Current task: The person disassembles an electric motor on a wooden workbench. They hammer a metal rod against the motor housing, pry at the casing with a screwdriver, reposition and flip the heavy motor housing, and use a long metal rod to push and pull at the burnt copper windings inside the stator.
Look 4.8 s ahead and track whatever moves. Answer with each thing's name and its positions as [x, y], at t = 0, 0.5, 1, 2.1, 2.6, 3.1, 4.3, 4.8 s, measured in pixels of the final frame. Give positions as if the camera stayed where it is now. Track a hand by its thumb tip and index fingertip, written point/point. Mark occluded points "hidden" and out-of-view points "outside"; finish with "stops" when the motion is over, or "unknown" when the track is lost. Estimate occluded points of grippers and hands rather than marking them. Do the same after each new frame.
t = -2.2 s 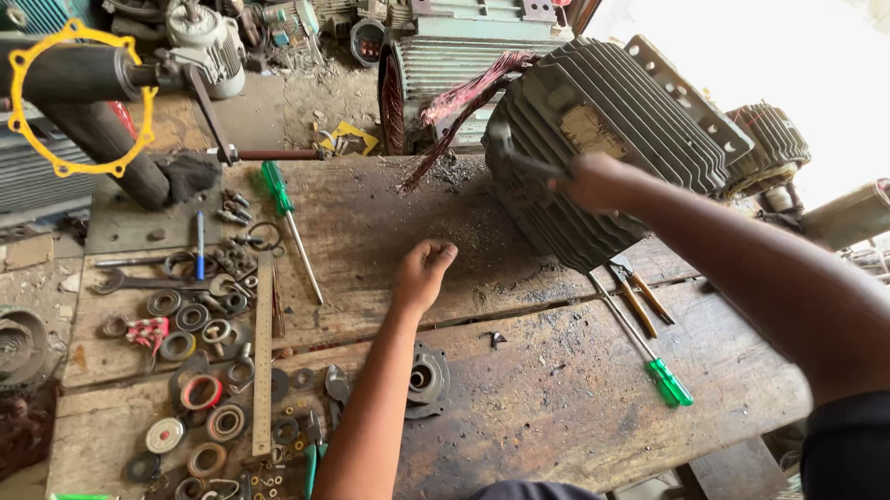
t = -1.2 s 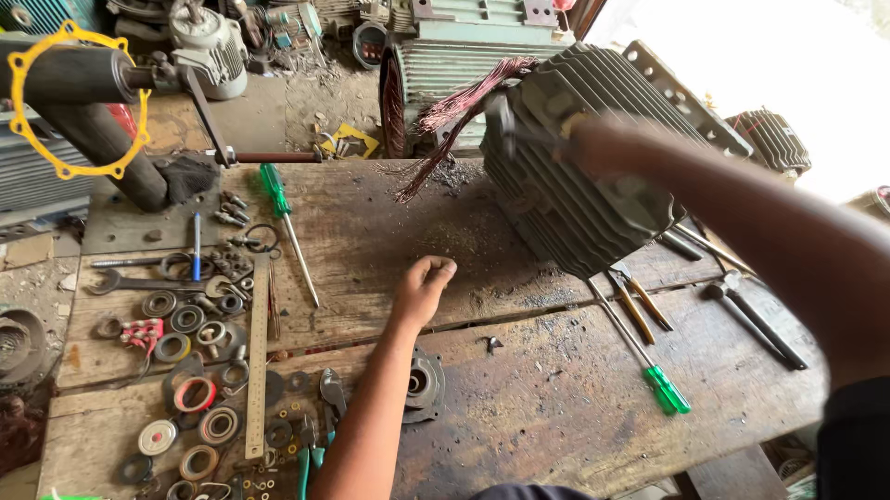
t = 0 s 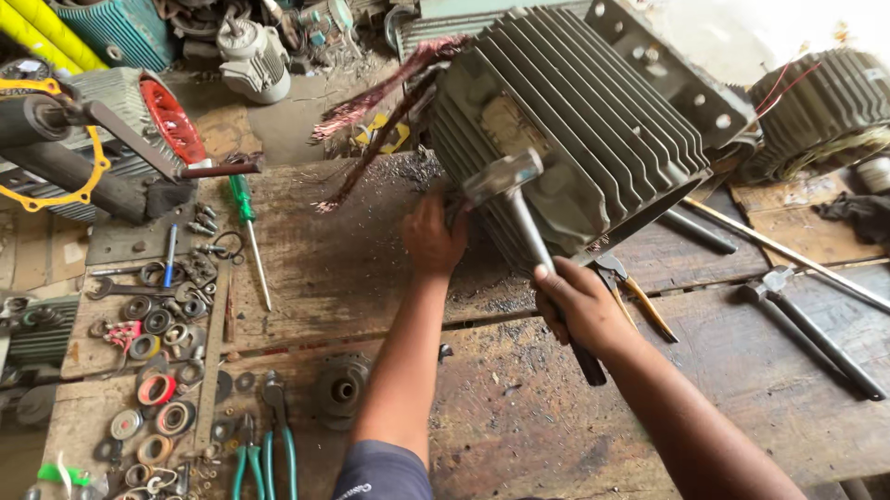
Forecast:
steel-handled sledge hammer: [533, 247] [525, 299] [498, 181] [492, 188] [529, 92] [491, 177] [558, 91] [542, 168]
left hand: [465, 205]/[443, 182] [436, 164]/[449, 181] [376, 210]/[397, 226] [422, 269]/[424, 276] [413, 282]/[419, 288] [418, 290]/[422, 294] [465, 239]/[430, 209] [467, 211]/[444, 193]
right hand: [540, 268]/[541, 292] [530, 330]/[538, 338] [497, 228]/[514, 209] [515, 187]/[542, 174] [522, 156]/[537, 158] [508, 189]/[541, 186] [550, 137]/[570, 159] [550, 192]/[559, 210]

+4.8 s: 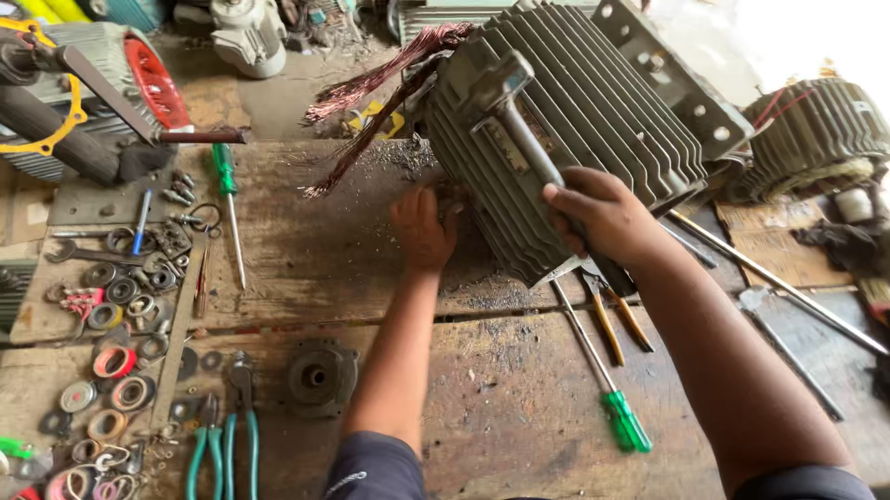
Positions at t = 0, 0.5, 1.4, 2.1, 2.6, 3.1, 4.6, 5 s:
steel-handled sledge hammer: [540, 164] [541, 174] [520, 182] [439, 309] [437, 286] [459, 294] [425, 238] [448, 274]
left hand: [458, 202]/[437, 182] [431, 189]/[424, 179] [337, 235]/[361, 233] [362, 242]/[369, 241] [445, 161]/[484, 114] [446, 155]/[525, 122] [461, 155]/[517, 116] [476, 170]/[511, 125]
right hand: [546, 188]/[552, 208] [540, 189]/[535, 198] [521, 221]/[519, 211] [431, 326]/[414, 335] [430, 298]/[408, 295] [443, 300]/[422, 283] [401, 236]/[426, 249] [429, 262]/[415, 267]

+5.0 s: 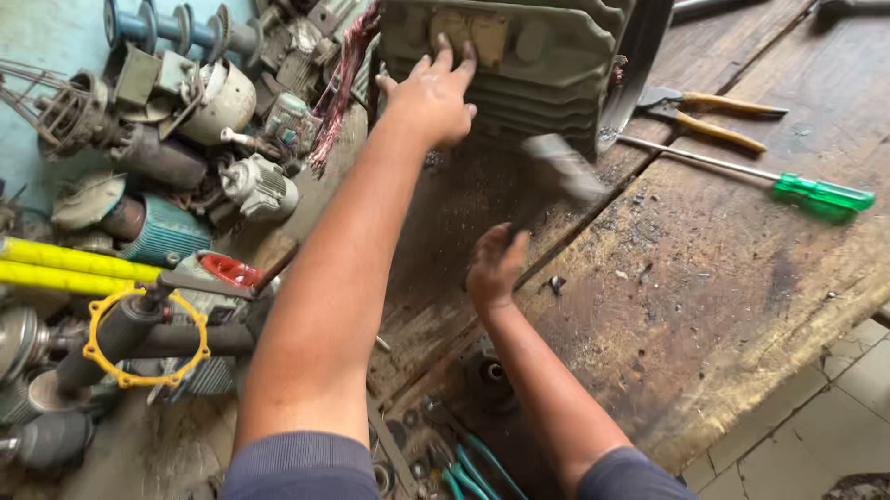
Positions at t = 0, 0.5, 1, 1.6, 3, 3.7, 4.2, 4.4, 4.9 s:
steel-handled sledge hammer: [526, 219] [484, 204] [614, 196] outside outside outside outside outside [474, 2]
left hand: [470, 115]/[466, 55] [470, 135]/[471, 57] [456, 127]/[437, 137] [429, 145]/[441, 151] [472, 159]/[442, 157] [460, 170]/[445, 153] [460, 163]/[447, 162] [471, 153]/[443, 157] [470, 174]/[455, 179]
right hand: [501, 222]/[495, 237] [471, 208]/[494, 196] [626, 191]/[623, 220] [532, 42]/[552, 55] [492, 26]/[486, 29] [501, 44]/[486, 34] [478, 61]/[471, 42] [470, 59]/[464, 41] [461, 70]/[454, 48]

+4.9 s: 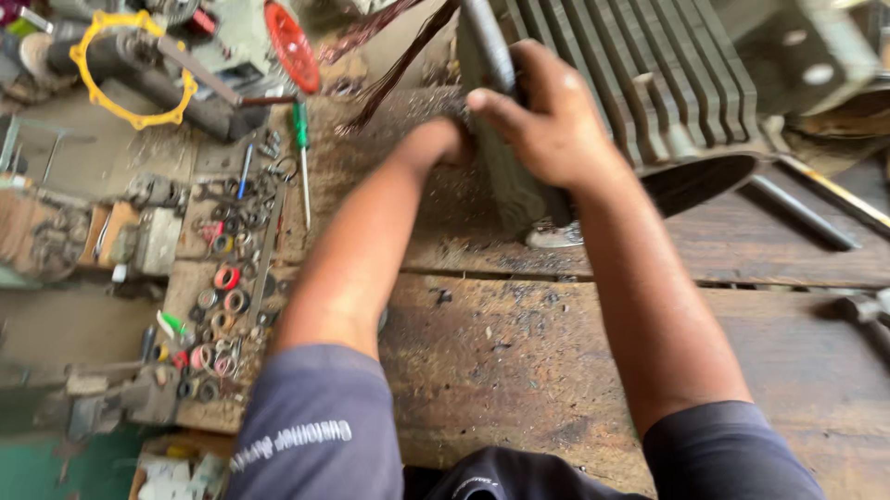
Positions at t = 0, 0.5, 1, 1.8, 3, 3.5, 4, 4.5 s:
steel-handled sledge hammer: [498, 67] [483, 65] [589, 400] [578, 396] stops
long green-handled screwdriver: [630, 367] [630, 367] [630, 367] [643, 356] [466, 279] [491, 270] [471, 93] [494, 144]
left hand: [474, 158]/[464, 151] [459, 143]/[461, 126] [459, 133]/[453, 119] [375, 199]/[354, 191] [480, 243]/[491, 241] [514, 202]/[519, 209] [456, 185]/[447, 168] [521, 202]/[536, 206]
right hand: [470, 101]/[495, 69] [468, 114]/[493, 78] [584, 424]/[604, 412] [639, 375]/[667, 366] [467, 341]/[482, 316] [493, 327]/[502, 310] [445, 8]/outside [462, 57]/outside

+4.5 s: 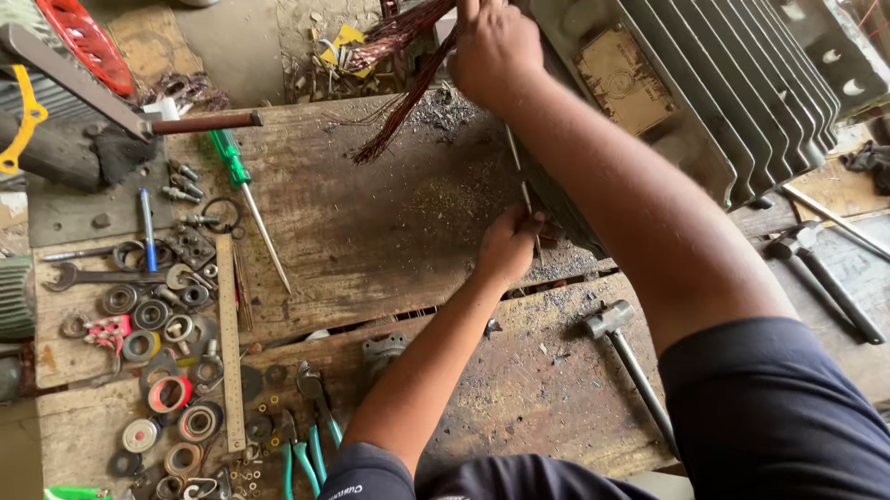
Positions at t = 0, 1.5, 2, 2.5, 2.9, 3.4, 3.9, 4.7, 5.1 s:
long green-handled screwdriver: [516, 156] [529, 144] [531, 187] [567, 235] [523, 116] [517, 169] [537, 170] [582, 172] [524, 203]
metal eye bolt: [528, 197] hidden hidden hidden [500, 170] hidden hidden hidden hidden
left hand: [541, 211]/[552, 213] [506, 189]/[492, 186] [536, 215]/[535, 223] [461, 158]/[489, 97] [500, 197]/[490, 194] [557, 269]/[552, 271] [509, 162]/[499, 141] [554, 149]/[565, 154] [506, 148]/[506, 134]
right hand: [457, 59]/outside [557, 26]/[561, 47] [532, 270]/[563, 222] [566, 285]/[573, 265] [529, 16]/outside [508, 229]/[521, 207] [593, 135]/[574, 111] [582, 164]/[609, 128] [456, 93]/[477, 33]

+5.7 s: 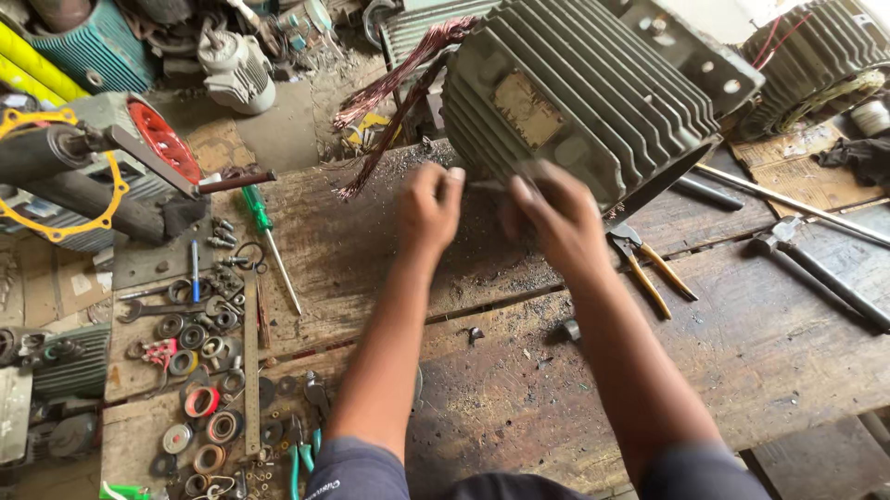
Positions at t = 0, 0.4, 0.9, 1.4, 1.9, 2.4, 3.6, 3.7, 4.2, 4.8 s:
long green-handled screwdriver: [494, 185] [436, 143] [492, 224] [458, 167] [474, 200] [450, 152] [460, 193] [466, 213] [505, 322] [398, 405]
metal eye bolt: hidden hidden hidden hidden [472, 184] hidden [480, 239] [491, 265] [483, 364] [423, 451]
left hand: [458, 171]/[446, 185] [490, 194]/[491, 198] [491, 233]/[488, 247] [467, 169]/[482, 172] [465, 187]/[439, 165] [450, 162]/[470, 167] [473, 217]/[474, 220] [485, 236]/[487, 246] [487, 362]/[493, 365] [396, 421]/[401, 415]
right hand: [520, 188]/[512, 196] [439, 197]/[452, 156] [524, 286]/[537, 249] [435, 187]/[452, 133] [524, 279]/[521, 259] [439, 168]/[451, 112] [465, 250]/[480, 216] [485, 279]/[493, 247] [498, 381]/[498, 345] [440, 445]/[434, 439]

